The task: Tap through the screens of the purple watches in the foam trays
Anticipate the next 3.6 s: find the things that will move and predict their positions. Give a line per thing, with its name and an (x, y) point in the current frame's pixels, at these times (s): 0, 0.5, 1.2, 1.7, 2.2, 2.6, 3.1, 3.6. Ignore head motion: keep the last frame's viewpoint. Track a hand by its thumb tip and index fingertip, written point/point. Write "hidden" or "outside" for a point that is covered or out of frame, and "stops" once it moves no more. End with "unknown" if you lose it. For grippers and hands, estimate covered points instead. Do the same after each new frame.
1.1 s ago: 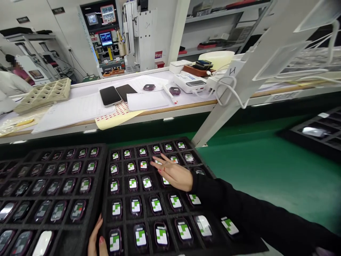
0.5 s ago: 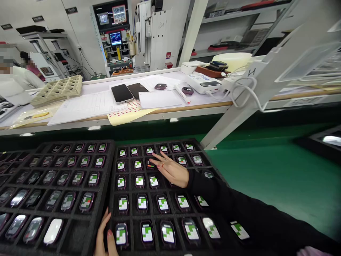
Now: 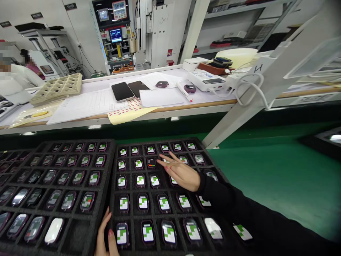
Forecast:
purple smartwatch: (123, 235) (123, 235) (123, 235) (123, 235) (122, 201) (167, 167) (163, 143) (168, 145)
purple smartwatch: (242, 232) (242, 232) (242, 232) (242, 232) (225, 201) (202, 164) (185, 141) (185, 143)
left hand: (109, 228)/(111, 216) (112, 230)/(108, 215) (119, 217)/(115, 201) (130, 213)/(121, 193) (128, 206)/(118, 189) (173, 174)/(162, 153) (157, 145)/(154, 130) (162, 143)/(159, 131)
right hand: (165, 167)/(154, 164) (241, 185)/(228, 178) (241, 185)/(230, 189) (225, 198)/(222, 206) (219, 187)/(215, 194) (198, 168)/(183, 153) (178, 137)/(165, 132) (176, 145)/(166, 137)

